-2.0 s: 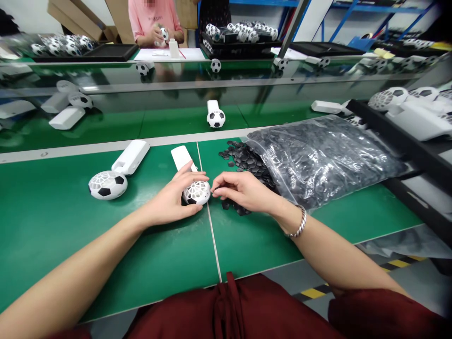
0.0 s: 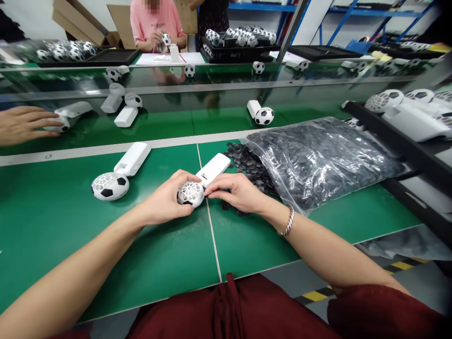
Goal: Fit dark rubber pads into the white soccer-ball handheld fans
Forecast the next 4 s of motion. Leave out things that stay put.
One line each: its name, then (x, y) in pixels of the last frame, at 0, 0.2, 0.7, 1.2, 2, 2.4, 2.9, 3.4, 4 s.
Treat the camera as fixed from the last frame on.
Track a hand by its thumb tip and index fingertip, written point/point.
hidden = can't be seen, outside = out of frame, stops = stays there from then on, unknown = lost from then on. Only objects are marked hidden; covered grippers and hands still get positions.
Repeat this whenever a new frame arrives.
white soccer-ball handheld fan: (201, 183) (202, 183) (203, 182) (204, 116) (226, 98) stops
white soccer-ball handheld fan: (113, 98) (113, 98) (113, 98) (113, 98) (160, 86) (169, 102) (182, 196) (188, 195) (190, 191)
left hand: (191, 205)/(200, 183) (196, 207)/(203, 185) (199, 201)/(203, 188) (202, 134)/(198, 123) (164, 100)/(159, 98) (155, 116)/(148, 106) (173, 220)/(169, 189) (205, 201)/(198, 170) (205, 198)/(199, 171)
right hand: (210, 196)/(205, 197) (206, 197)/(202, 199) (198, 198)/(206, 187) (216, 182)/(216, 177) (241, 178)/(235, 179) (232, 176)/(229, 179) (217, 181)/(215, 181) (204, 194)/(204, 196) (203, 195)/(198, 176)

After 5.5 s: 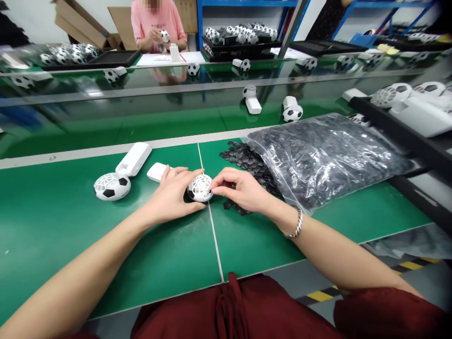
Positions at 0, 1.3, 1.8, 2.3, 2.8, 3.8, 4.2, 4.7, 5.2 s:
white soccer-ball handheld fan: (191, 185) (193, 184) (195, 184) (195, 184) (195, 184) (196, 181) (197, 179) (203, 181) (205, 182)
left hand: (201, 204)/(204, 173) (212, 205)/(208, 178) (203, 208)/(212, 181) (210, 208)/(212, 181) (210, 207)/(212, 182) (209, 201)/(211, 186) (209, 202)/(207, 182) (202, 201)/(205, 179) (195, 202)/(205, 181)
right hand: (213, 189)/(213, 190) (226, 194)/(226, 195) (216, 193)/(214, 192) (209, 199)/(210, 198) (213, 196)/(206, 199) (206, 195)/(211, 191) (231, 177)/(231, 178) (233, 173)/(229, 174) (210, 194)/(208, 195)

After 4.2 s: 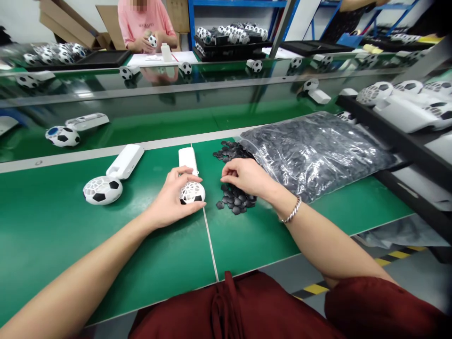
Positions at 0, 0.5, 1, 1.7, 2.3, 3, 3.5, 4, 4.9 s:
white soccer-ball handheld fan: (190, 180) (196, 181) (198, 183) (200, 182) (184, 111) (199, 113) stops
white soccer-ball handheld fan: (7, 124) (7, 124) (7, 124) (7, 124) (7, 124) (71, 114) (100, 132) (174, 200) (187, 188)
left hand: (203, 203)/(200, 182) (195, 202)/(199, 180) (189, 203)/(198, 182) (196, 200)/(198, 181) (187, 117)/(183, 110) (85, 122)/(77, 118) (109, 147)/(107, 131) (155, 224)/(188, 201) (197, 200)/(193, 171)
right hand: (224, 177)/(225, 178) (226, 172)/(223, 173) (203, 195)/(201, 196) (196, 196)/(202, 196) (233, 173)/(229, 169) (238, 172)/(234, 173) (232, 173)/(230, 172) (228, 181)/(224, 179) (224, 176)/(222, 174)

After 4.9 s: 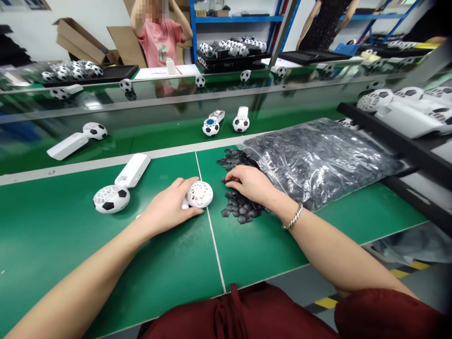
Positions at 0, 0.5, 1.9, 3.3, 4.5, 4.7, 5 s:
left hand: (202, 208)/(198, 179) (204, 207)/(198, 180) (207, 204)/(202, 182) (206, 211)/(204, 180) (208, 213)/(205, 184) (208, 214)/(207, 184) (204, 213)/(212, 189)
right hand: (228, 184)/(226, 182) (232, 184)/(230, 182) (206, 202)/(202, 182) (214, 197)/(206, 197) (227, 186)/(229, 187) (229, 196)/(229, 195) (226, 194)/(221, 196)

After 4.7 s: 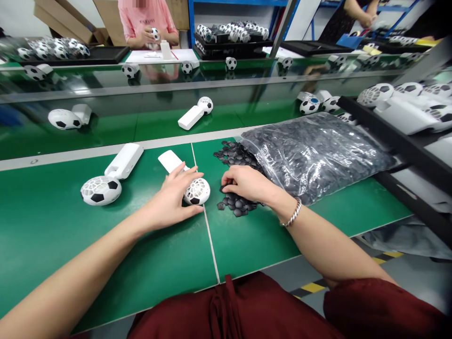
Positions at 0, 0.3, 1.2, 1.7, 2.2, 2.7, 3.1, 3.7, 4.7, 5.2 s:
white soccer-ball handheld fan: (189, 182) (191, 180) (191, 179) (192, 178) (192, 180) (200, 183) (200, 184) (198, 182) (172, 80) (173, 97)
white soccer-ball handheld fan: (69, 118) (69, 118) (69, 118) (69, 118) (69, 118) (69, 118) (69, 118) (69, 118) (69, 118) (246, 78)
left hand: (204, 207)/(203, 176) (200, 206)/(208, 181) (207, 204)/(209, 184) (202, 203)/(207, 184) (203, 208)/(198, 181) (186, 208)/(203, 187) (195, 207)/(203, 187) (198, 201)/(202, 189) (166, 115)/(162, 101) (216, 111)/(218, 95)
right hand: (225, 189)/(225, 188) (222, 187)/(217, 188) (204, 198)/(208, 198) (220, 164)/(220, 163) (230, 172)/(227, 170) (215, 185)/(210, 183) (207, 193)/(205, 195) (198, 196)/(207, 193) (240, 169)/(234, 170) (236, 166)/(230, 167)

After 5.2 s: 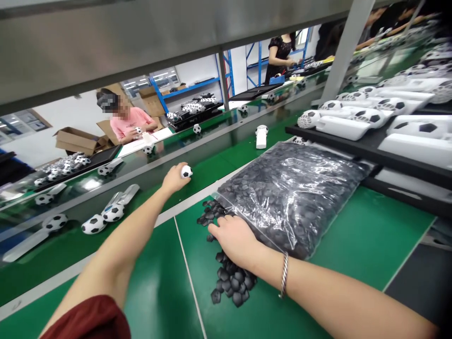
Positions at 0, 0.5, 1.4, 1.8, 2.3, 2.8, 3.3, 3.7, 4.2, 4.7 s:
white soccer-ball handheld fan: (185, 171) (148, 303) (142, 333) (146, 319) (153, 310) (150, 315) (142, 306) (144, 308) (148, 304) (155, 298)
dark pentagon rubber pad: hidden hidden (194, 257) (183, 291) (184, 288) hidden hidden hidden hidden hidden
dark pentagon rubber pad: hidden hidden hidden hidden hidden hidden (199, 248) (181, 288) (185, 285) hidden
left hand: (189, 178)/(187, 165) (168, 303)/(166, 262) (190, 296)/(175, 251) (195, 290)/(177, 245) (194, 289)/(184, 250) (179, 291)/(182, 252) (162, 286)/(181, 247) (190, 295)/(181, 245) (190, 290)/(184, 252) (190, 302)/(188, 260)
right hand: (219, 233)/(215, 235) (206, 242)/(208, 242) (197, 257)/(196, 258) (186, 291)/(187, 290) (186, 292)/(180, 264) (211, 232)/(209, 232) (202, 250)/(200, 250) (184, 286)/(187, 287) (186, 288)/(188, 272) (217, 235)/(217, 235)

